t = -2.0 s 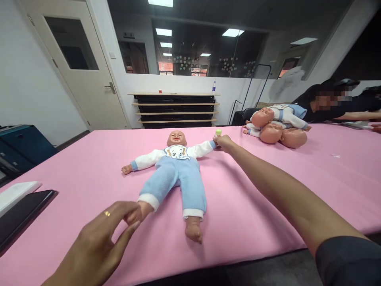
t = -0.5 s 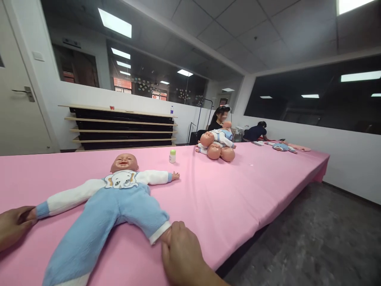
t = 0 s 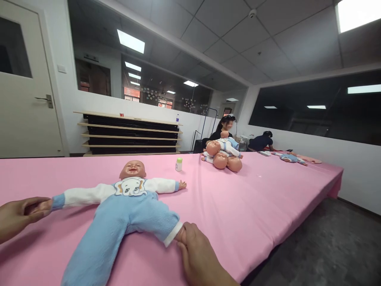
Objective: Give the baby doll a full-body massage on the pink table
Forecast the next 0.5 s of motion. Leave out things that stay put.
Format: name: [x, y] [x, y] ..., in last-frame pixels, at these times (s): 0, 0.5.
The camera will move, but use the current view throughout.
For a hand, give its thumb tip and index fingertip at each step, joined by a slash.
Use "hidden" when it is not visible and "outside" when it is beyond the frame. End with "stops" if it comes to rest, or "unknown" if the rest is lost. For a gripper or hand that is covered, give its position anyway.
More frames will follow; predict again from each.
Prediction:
right hand: [185, 244]/[180, 239] [165, 207]/[164, 207]

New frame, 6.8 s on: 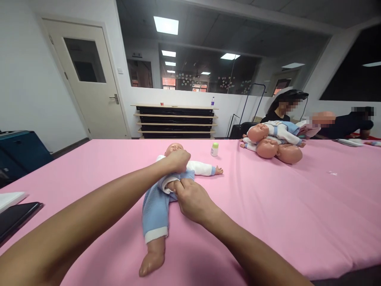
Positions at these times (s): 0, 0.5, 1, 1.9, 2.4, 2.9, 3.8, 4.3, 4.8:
baby doll in blue and white elephant romper: [167, 183] [174, 179] [173, 179] [174, 180] [174, 180] [175, 179] [178, 174] [173, 182] [172, 189]
right hand: [182, 193]/[175, 190] [219, 237]/[219, 240] [217, 215]/[212, 215] [217, 226]/[213, 226] [213, 241]/[215, 249] [212, 245]/[213, 232] [213, 243]/[204, 221] [223, 173]/[218, 166] [218, 164]/[219, 163]

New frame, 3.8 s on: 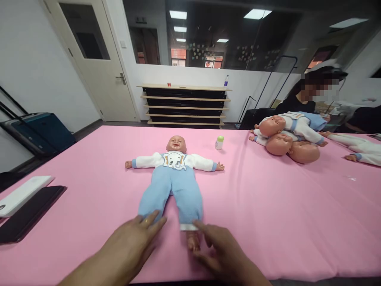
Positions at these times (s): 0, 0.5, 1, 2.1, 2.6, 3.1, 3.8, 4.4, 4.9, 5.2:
left hand: [154, 233]/[170, 217] [220, 167]/[216, 165] [219, 162]/[217, 165] [217, 156]/[216, 159] [216, 156]/[215, 159] [216, 156]/[214, 158] [215, 155]/[214, 159] [214, 154]/[213, 159] [215, 161]/[214, 160] [216, 159]/[213, 161]
right hand: [199, 245]/[193, 224] [223, 170]/[220, 162] [219, 161]/[221, 159] [218, 155]/[217, 157] [218, 156]/[217, 157] unknown

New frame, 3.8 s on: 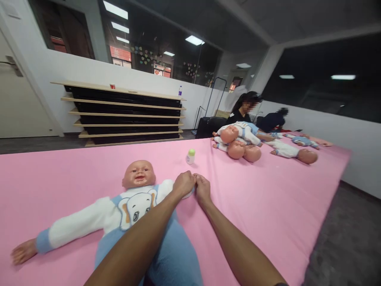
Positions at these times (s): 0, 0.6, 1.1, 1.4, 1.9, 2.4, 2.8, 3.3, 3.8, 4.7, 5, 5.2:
baby doll in blue and white elephant romper: [140, 230] [140, 222] [141, 223] [143, 217] [145, 227] [147, 225] [140, 230] [138, 231] [137, 230] [138, 228] [137, 230] [141, 227]
left hand: [194, 175]/[192, 179] [193, 174]/[192, 180] [195, 183]/[194, 181] [196, 180]/[193, 183] [197, 182]/[195, 184] [197, 182]/[195, 182] [198, 181]/[194, 181] [197, 181]/[194, 181] [197, 184]/[194, 181] [199, 183]/[194, 186] stops

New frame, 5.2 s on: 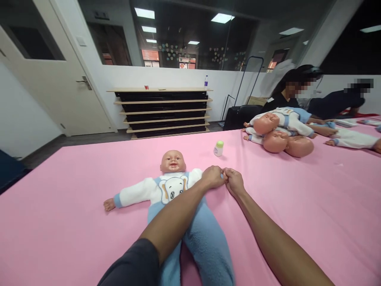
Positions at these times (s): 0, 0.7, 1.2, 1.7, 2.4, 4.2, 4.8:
left hand: [227, 176]/[223, 178] [154, 171]/[159, 160] [126, 187]/[124, 181] [132, 175]/[130, 177] [127, 174]/[130, 175] [135, 171]/[138, 169] [130, 171]/[136, 171]

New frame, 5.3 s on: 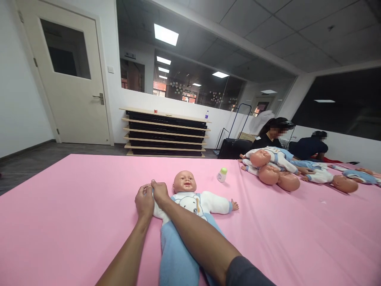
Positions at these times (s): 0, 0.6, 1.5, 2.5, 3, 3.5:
baby doll in blue and white elephant romper: [188, 223] [188, 223] [188, 217] [207, 245] outside outside
left hand: [149, 185]/[150, 185] [147, 185]/[150, 187] [149, 185]/[150, 186] [146, 229]/[136, 216] outside outside
right hand: [152, 181]/[150, 188] [151, 181]/[149, 189] [150, 181]/[149, 189] outside outside outside

